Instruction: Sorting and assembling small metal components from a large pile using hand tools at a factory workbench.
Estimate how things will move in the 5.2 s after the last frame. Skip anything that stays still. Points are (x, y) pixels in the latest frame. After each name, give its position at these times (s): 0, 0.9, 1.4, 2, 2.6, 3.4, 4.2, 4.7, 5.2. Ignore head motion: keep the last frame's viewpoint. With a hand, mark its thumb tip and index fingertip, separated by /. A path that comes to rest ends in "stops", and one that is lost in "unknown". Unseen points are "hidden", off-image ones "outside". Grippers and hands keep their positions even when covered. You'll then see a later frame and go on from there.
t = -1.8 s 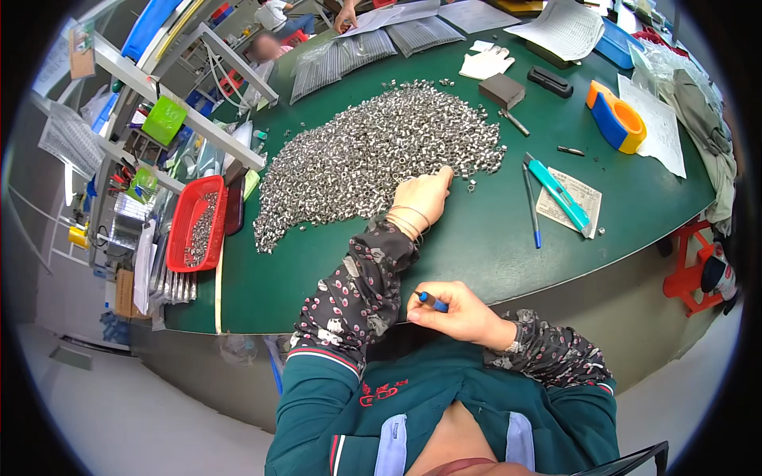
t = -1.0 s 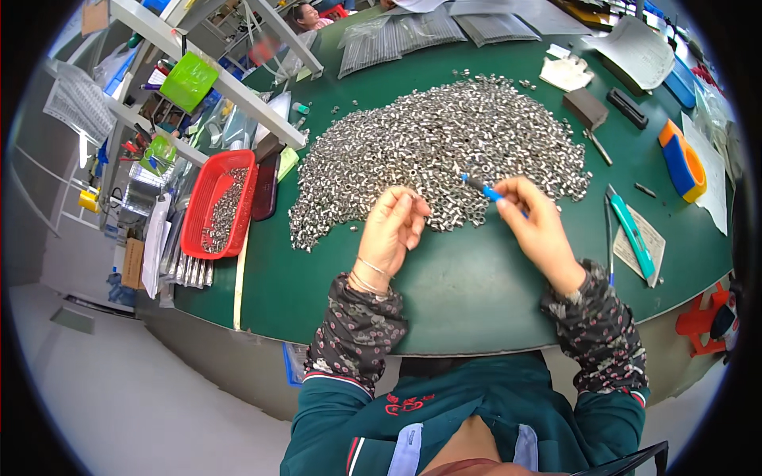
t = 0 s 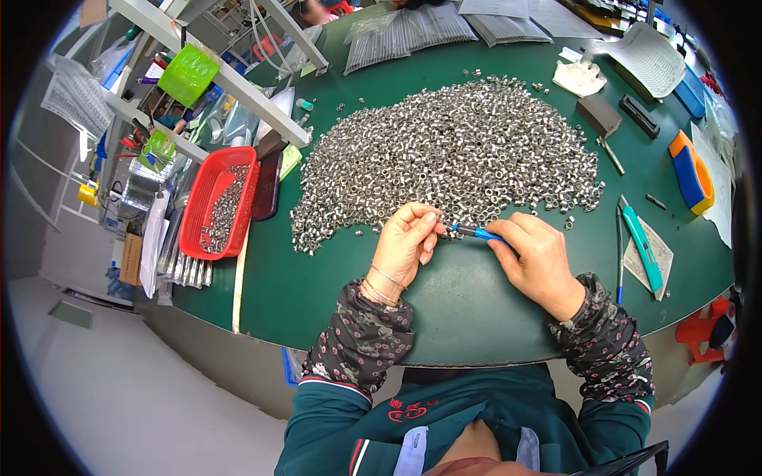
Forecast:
small metal ring: (441, 220) (449, 233) (449, 231) (443, 224) stops
left hand: (431, 215)/(436, 213) (446, 230)/(447, 230) (444, 229)/(443, 228) (434, 218)/(439, 223) (442, 223)/(443, 225) stops
right hand: (497, 244)/(496, 232) (505, 255)/(502, 248) (498, 253)/(497, 244) (497, 249)/(499, 241) (495, 254)/(496, 246) (500, 246)/(501, 237) (498, 246)/(499, 237) (497, 249)/(498, 241) (500, 240)/(501, 234)

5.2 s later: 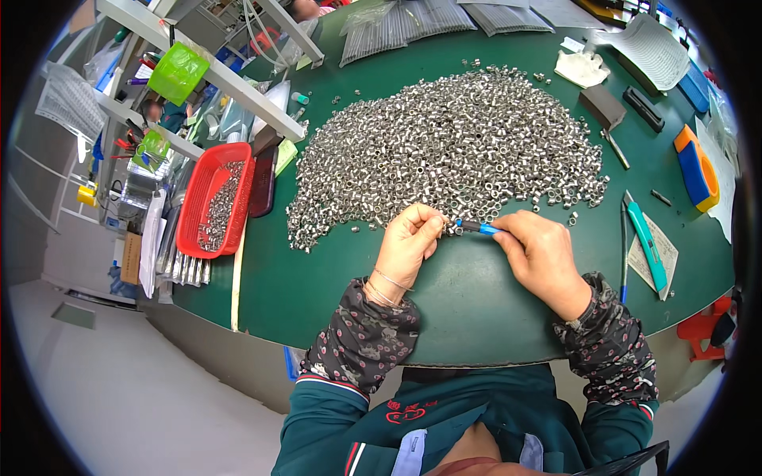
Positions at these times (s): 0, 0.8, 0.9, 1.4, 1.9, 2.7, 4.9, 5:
small metal ring: (444, 220) (429, 211) (429, 211) (434, 207) (437, 213) (446, 222) (425, 210) (425, 210)
left hand: (438, 217)/(444, 221) (418, 206)/(428, 209) (417, 204)/(428, 208) (421, 205)/(432, 201) (427, 210)/(435, 206) (439, 218)/(445, 217) (415, 204)/(428, 204) (415, 204)/(428, 204)

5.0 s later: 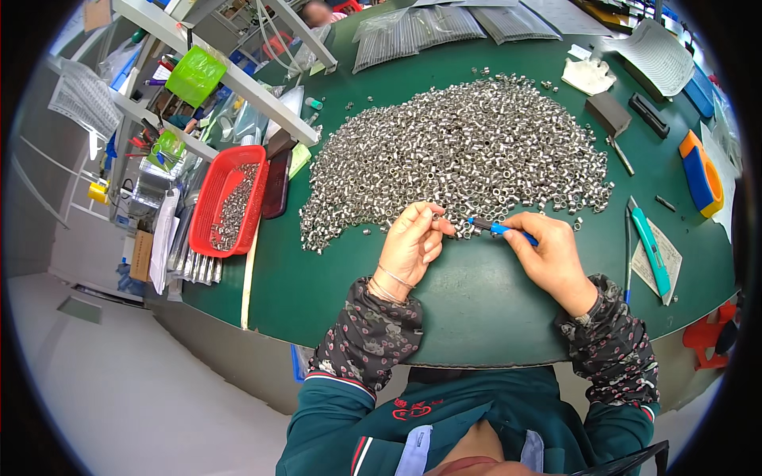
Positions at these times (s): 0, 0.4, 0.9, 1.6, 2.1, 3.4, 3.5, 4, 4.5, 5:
blue and black deburring tool: (504, 230) (504, 230) (508, 223) (506, 229) (496, 237) (496, 240) (497, 238) (499, 237) (496, 249) (499, 236)
left hand: (425, 209)/(437, 210) (428, 211)/(438, 211) (459, 239)/(456, 236) (437, 216)/(446, 214) (436, 216)/(443, 215) (445, 221)/(451, 223) (447, 222)/(452, 223) (442, 221)/(448, 224) (441, 217)/(448, 221) (429, 212)/(442, 215)
right hand: (510, 235)/(510, 227) (511, 236)/(511, 227) (514, 229)/(513, 220) (512, 235)/(512, 226) (505, 241)/(503, 234) (505, 248)/(506, 238) (504, 248)/(505, 239) (505, 244)/(506, 238) (502, 248)/(502, 243) (504, 241)/(505, 235)

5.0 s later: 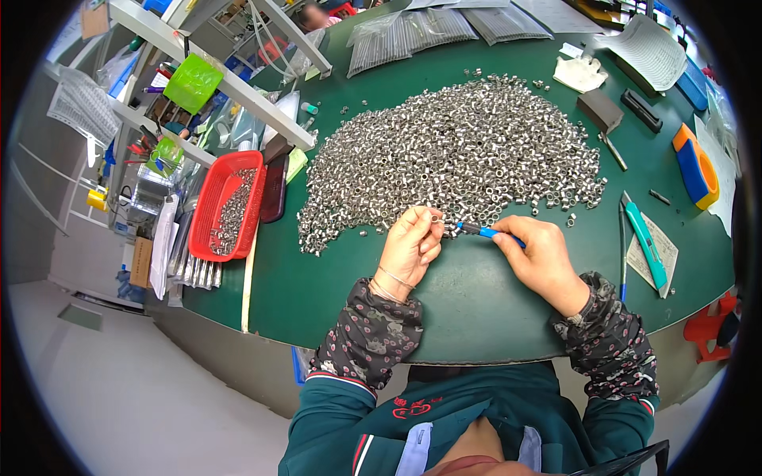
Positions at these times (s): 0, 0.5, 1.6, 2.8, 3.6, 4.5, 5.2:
blue and black deburring tool: (493, 234) (492, 236) (495, 232) hidden (500, 263) (493, 260) (493, 260)
teal utility knife: (646, 243) (646, 243) (646, 243) (646, 243) (646, 243) (639, 234) (481, 182)
small metal ring: (436, 219) (436, 220) (446, 225) (477, 258) (438, 223) (422, 211) (416, 203)
left hand: (424, 212)/(436, 215) (425, 212)/(435, 213) (438, 222)/(442, 225) (471, 256)/(470, 261) (430, 219)/(441, 224) (413, 206)/(425, 200) (406, 201)/(414, 202)
right hand: (498, 239)/(499, 233) (497, 241)/(497, 234) (500, 239)/(501, 233) (472, 267)/(489, 256) (512, 270)/(515, 259) (639, 254)/(653, 236) (502, 208)/(503, 180)

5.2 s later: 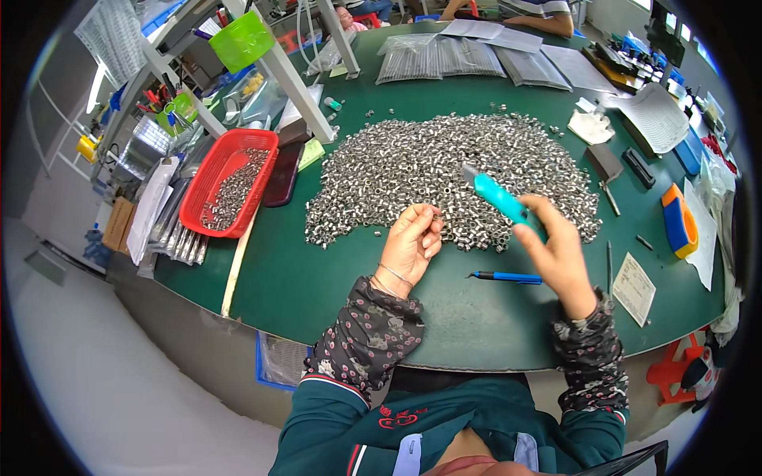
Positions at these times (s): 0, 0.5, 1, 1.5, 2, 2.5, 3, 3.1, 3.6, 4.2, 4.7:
teal utility knife: (506, 203) (486, 248) (489, 244) (489, 242) (493, 234) (481, 279) (494, 248) (494, 248) (494, 246) (501, 233) (500, 233)
left hand: (426, 211)/(433, 213) (430, 215)/(436, 222) (435, 218)/(437, 227) (434, 217)/(436, 228) (428, 212)/(437, 230) (419, 208)/(430, 222) (425, 214)/(438, 213) (426, 214)/(440, 210) (425, 213)/(436, 216) (427, 213)/(440, 230) (421, 211)/(435, 231)
right hand: (520, 229)/(524, 205) (499, 262)/(498, 242) (505, 261)/(504, 240) (507, 259)/(508, 238) (511, 252)/(513, 229) (502, 293)/(500, 270) (509, 265)/(512, 241) (509, 265)/(512, 241) (509, 263)/(511, 240) (515, 253)/(518, 232) (516, 252)/(520, 230)

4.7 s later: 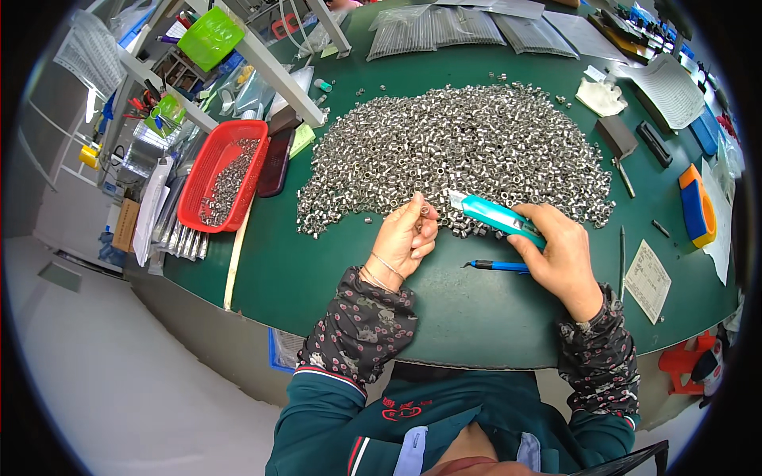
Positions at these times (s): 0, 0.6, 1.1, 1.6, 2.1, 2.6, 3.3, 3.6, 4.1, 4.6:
teal utility knife: (499, 218) (509, 206) (509, 208) (508, 207) (492, 227) (486, 234) (488, 230) stops
left hand: (414, 193)/(430, 214) (448, 232)/(447, 225) (449, 231)/(446, 225) (448, 232)/(445, 223) (424, 202)/(431, 198) (424, 203)/(432, 202) (426, 202)/(434, 204) stops
right hand: (518, 238)/(523, 213) (525, 226)/(530, 202) (524, 228)/(528, 203) (524, 227)/(528, 202) (510, 245)/(511, 221) (502, 250)/(500, 230) (505, 246)/(507, 223) stops

